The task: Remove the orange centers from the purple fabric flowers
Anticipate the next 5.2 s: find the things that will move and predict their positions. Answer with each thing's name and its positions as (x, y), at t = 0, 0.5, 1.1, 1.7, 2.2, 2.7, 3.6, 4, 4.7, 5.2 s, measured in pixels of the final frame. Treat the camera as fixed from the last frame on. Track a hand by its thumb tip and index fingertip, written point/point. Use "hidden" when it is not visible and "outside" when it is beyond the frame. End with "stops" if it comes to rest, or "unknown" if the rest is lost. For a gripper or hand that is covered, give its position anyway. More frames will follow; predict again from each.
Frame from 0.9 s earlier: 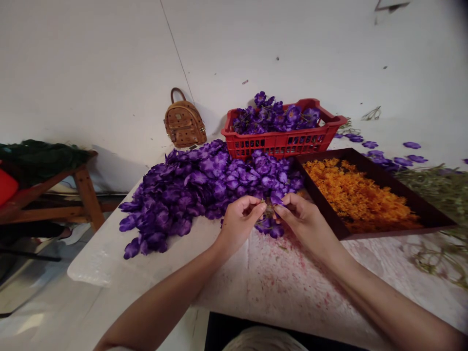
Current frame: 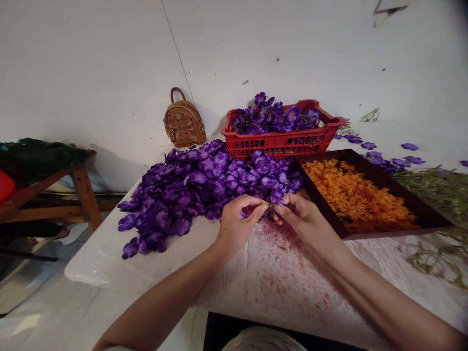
purple fabric flower sprig: (263, 209) (261, 211) (259, 212) (263, 214) (251, 224) (253, 236) (256, 233) (255, 231) (254, 235) (253, 235)
left hand: (266, 205)/(267, 208) (264, 206)/(267, 210) (266, 210)/(269, 214) (264, 208)/(269, 212) (256, 198)/(260, 205) (266, 215)/(270, 218) (268, 207)/(269, 212) (265, 205)/(266, 211) (270, 209)/(272, 209) (268, 207)/(266, 214)
right hand: (274, 204)/(280, 215) (271, 204)/(279, 215) (272, 207)/(285, 217) (269, 213)/(282, 218) (288, 208)/(288, 209) (287, 213)/(283, 214) (272, 206)/(275, 207) (283, 207)/(282, 208) (273, 208)/(279, 213) (270, 211)/(271, 214)

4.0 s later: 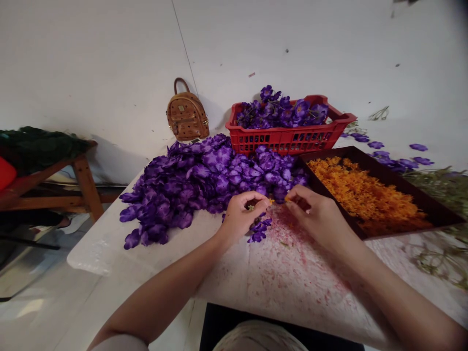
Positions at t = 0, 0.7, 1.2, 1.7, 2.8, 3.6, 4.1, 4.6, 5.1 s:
purple fabric flower sprig: (258, 226) (257, 231) (256, 231) (257, 209) (249, 219) (254, 224) (259, 222) (261, 223) (255, 229)
left hand: (270, 201)/(270, 207) (274, 205)/(276, 205) (272, 203)/(270, 209) (258, 203)/(262, 195) (267, 197)/(264, 199) (271, 195)/(270, 199) (272, 198)/(274, 202) (272, 205)/(273, 208) (277, 203)/(269, 211)
right hand: (288, 203)/(286, 204) (278, 204)/(284, 209) (274, 207)/(275, 210) (287, 199)/(287, 205) (278, 197)/(285, 206) (281, 200)/(286, 210) (279, 200)/(284, 210) (278, 199)/(280, 205) (267, 214)/(274, 206)

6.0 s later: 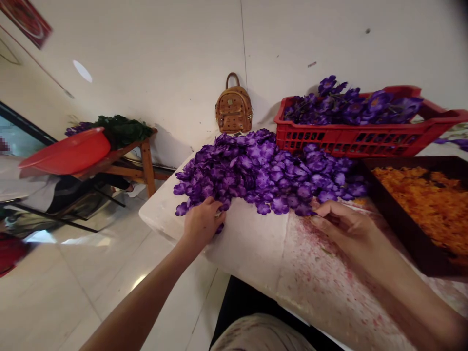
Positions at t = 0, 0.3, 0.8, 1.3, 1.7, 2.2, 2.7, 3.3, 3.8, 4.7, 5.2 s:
purple fabric flower sprig: (219, 220) (223, 222) (280, 231) (285, 235) (285, 235) (294, 231) (289, 234) (299, 220) (298, 222) (298, 227) (297, 228)
purple fabric petal piece: hidden (232, 201) (305, 218) (315, 211) (316, 208) (316, 209) (316, 204) (305, 206) hidden hidden hidden
left hand: (221, 210)/(222, 208) (228, 205)/(231, 204) (293, 210)/(299, 213) (314, 213)/(307, 221) (308, 206)/(308, 213) (306, 210)/(311, 215) (320, 209)/(309, 216) (300, 219)/(310, 206) (309, 204)/(308, 210) (311, 207)/(315, 212) (309, 210)/(314, 218)

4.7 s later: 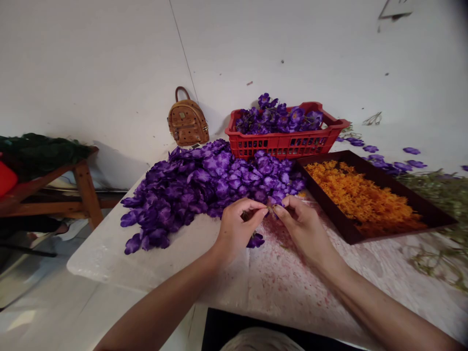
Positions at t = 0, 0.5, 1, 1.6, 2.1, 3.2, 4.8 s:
purple fabric flower sprig: (257, 232) (256, 233) (253, 226) (251, 227) (273, 218) (264, 209) (257, 222)
left hand: (264, 209)/(268, 213) (264, 213)/(269, 219) (251, 192)/(248, 196) (253, 192)/(251, 198) (267, 205)/(266, 210) (255, 199)/(255, 201) (269, 206)/(265, 208)
right hand: (275, 205)/(281, 217) (272, 209)/(282, 219) (260, 217)/(262, 214) (259, 222)/(255, 224) (276, 200)/(280, 208) (270, 203)/(272, 209) unknown

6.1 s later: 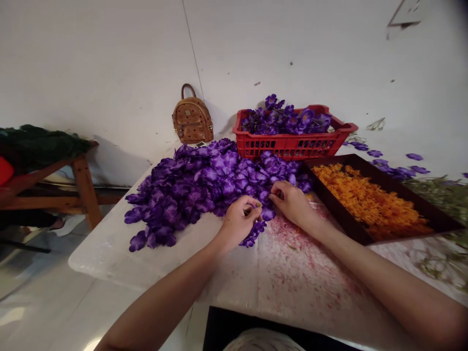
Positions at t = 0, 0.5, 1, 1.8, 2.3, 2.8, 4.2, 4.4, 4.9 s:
purple fabric flower sprig: (254, 230) (254, 225) (254, 225) (254, 226) (256, 222) (255, 218) (266, 226) stops
purple fabric petal piece: (268, 199) (271, 202) (269, 207) (270, 206) (268, 207) (270, 208) hidden hidden hidden
small orange flower center: hidden hidden hidden hidden hidden hidden (288, 211) (278, 206) (274, 204)
left hand: (262, 208)/(260, 208) (262, 204)/(267, 204) (264, 200)/(263, 209) (264, 201)/(264, 207) (263, 199)/(264, 206) (263, 198)/(258, 209) (267, 210)/(277, 212) (274, 207)/(278, 206) (272, 205)/(274, 206)
right hand: (272, 195)/(275, 198) (275, 203)/(282, 206) (277, 203)/(280, 208) (275, 202)/(278, 204) (273, 204)/(277, 209) (282, 204)/(280, 205) (291, 211)/(294, 218) (282, 206)/(285, 213) (280, 208)/(277, 212)

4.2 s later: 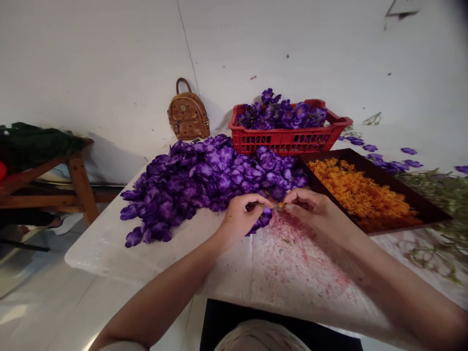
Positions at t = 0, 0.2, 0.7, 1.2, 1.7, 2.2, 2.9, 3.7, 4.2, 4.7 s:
purple fabric flower sprig: (260, 220) (258, 219) (257, 219) (258, 221) (261, 216) (260, 217) (262, 216) (262, 220) (258, 227) (213, 216)
small orange flower center: (282, 205) (272, 200) (268, 199) (270, 202) (273, 202) (274, 203) hidden hidden hidden hidden
left hand: (262, 205)/(271, 206) (268, 201)/(272, 201) (267, 200)/(268, 200) (270, 202)/(271, 206) (267, 202)/(273, 194) (269, 200)/(266, 204) (269, 196)/(271, 200) (274, 199)/(267, 211) (274, 206)/(267, 215) (220, 215)/(223, 211)
right hand: (285, 205)/(288, 212) (276, 200)/(279, 207) (274, 202)/(271, 206) (275, 203)/(271, 208) (274, 202)/(278, 208) (275, 202)/(278, 210) (277, 200)/(283, 209) (271, 207)/(273, 205) (273, 206)/(277, 213) (277, 202)/(282, 209)

